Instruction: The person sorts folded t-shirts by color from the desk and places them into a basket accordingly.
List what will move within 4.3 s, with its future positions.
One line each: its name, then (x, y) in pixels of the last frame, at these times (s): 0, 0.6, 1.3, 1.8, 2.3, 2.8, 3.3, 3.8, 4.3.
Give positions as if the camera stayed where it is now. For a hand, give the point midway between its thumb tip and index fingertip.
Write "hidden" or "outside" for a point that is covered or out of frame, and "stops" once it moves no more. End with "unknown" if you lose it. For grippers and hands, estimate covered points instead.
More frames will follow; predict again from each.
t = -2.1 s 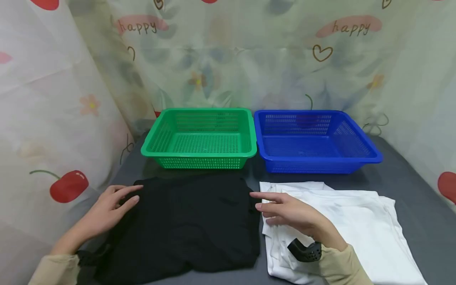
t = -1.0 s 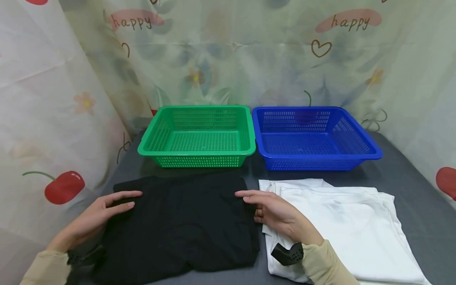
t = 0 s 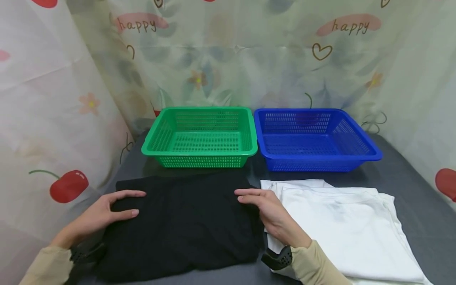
large folded black garment: (185, 224) (184, 225) (183, 224) (182, 222) (182, 207) (188, 195) (189, 187) (195, 174) (205, 149)
left hand: (146, 200) (147, 204) (145, 200) (142, 197) (138, 183) (142, 173) (142, 166) (147, 154) (158, 133)
right hand: (236, 193) (228, 201) (229, 204) (230, 198) (235, 185) (245, 177) (250, 170) (256, 156) (263, 132)

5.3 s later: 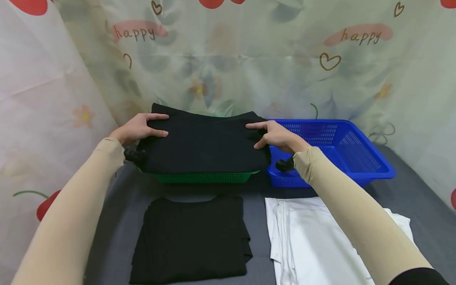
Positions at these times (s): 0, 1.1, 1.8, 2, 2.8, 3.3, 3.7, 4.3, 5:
small folded black t-shirt: (192, 238) (192, 238) (192, 238) (192, 238) (192, 235) (196, 228) (200, 224) (201, 222) (207, 212)
left hand: (171, 125) (175, 134) (162, 207) (165, 211) (174, 213) (175, 207) (178, 204) (177, 201) (181, 193)
right hand: (249, 136) (247, 134) (242, 204) (239, 204) (225, 214) (231, 205) (235, 202) (237, 199) (246, 193)

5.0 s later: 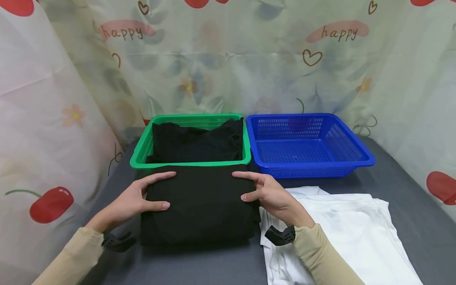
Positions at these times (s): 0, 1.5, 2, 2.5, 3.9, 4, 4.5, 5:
small folded black t-shirt: (199, 204) (199, 136) (198, 144) (202, 145) stops
left hand: (174, 188) (169, 125) (170, 126) (203, 124) (275, 203) (278, 205) (285, 217) (288, 221)
right hand: (237, 185) (232, 123) (222, 131) (229, 125) (364, 200) (369, 205) (377, 220) (375, 222)

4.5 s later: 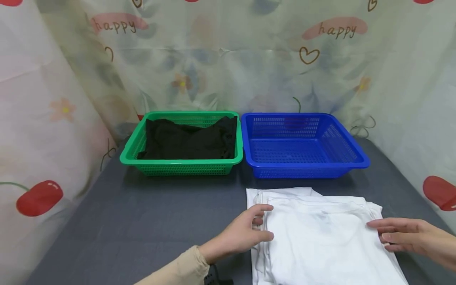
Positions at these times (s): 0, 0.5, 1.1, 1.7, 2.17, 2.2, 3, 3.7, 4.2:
folded white t-shirt: (330, 243) (330, 243) (330, 243) (331, 244) (330, 240) (330, 240) (333, 228) (326, 239) (324, 240)
left hand: (273, 218) (276, 222) (283, 230) (286, 232) (285, 229) (285, 229) (279, 214) (279, 220) (279, 224)
right hand: (369, 224) (366, 226) (358, 228) (352, 230) (353, 227) (353, 227) (360, 212) (360, 225) (355, 222)

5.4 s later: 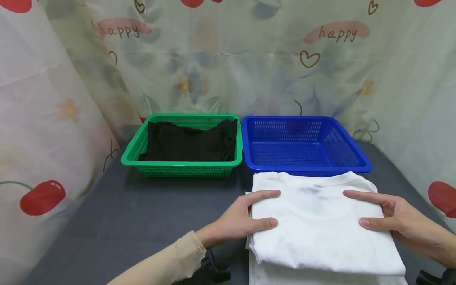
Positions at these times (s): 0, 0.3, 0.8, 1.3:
folded white t-shirt: (323, 220) (317, 193) (314, 149) (295, 144)
left hand: (277, 203) (274, 179) (273, 142) (262, 135)
right hand: (346, 201) (343, 178) (338, 138) (318, 137)

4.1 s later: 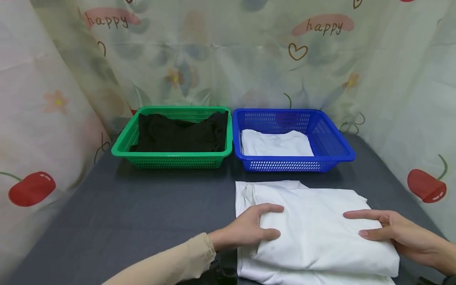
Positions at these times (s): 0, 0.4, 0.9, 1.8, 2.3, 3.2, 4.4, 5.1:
thick folded white garment: (319, 230) (320, 231) (315, 232) (316, 233) (308, 231) (307, 231) (308, 232) (310, 214)
left hand: (280, 218) (279, 223) (261, 222) (282, 217) (268, 208) (265, 215) (264, 210) (260, 193)
right hand: (348, 220) (352, 223) (352, 223) (356, 233) (351, 225) (332, 224) (332, 221) (344, 199)

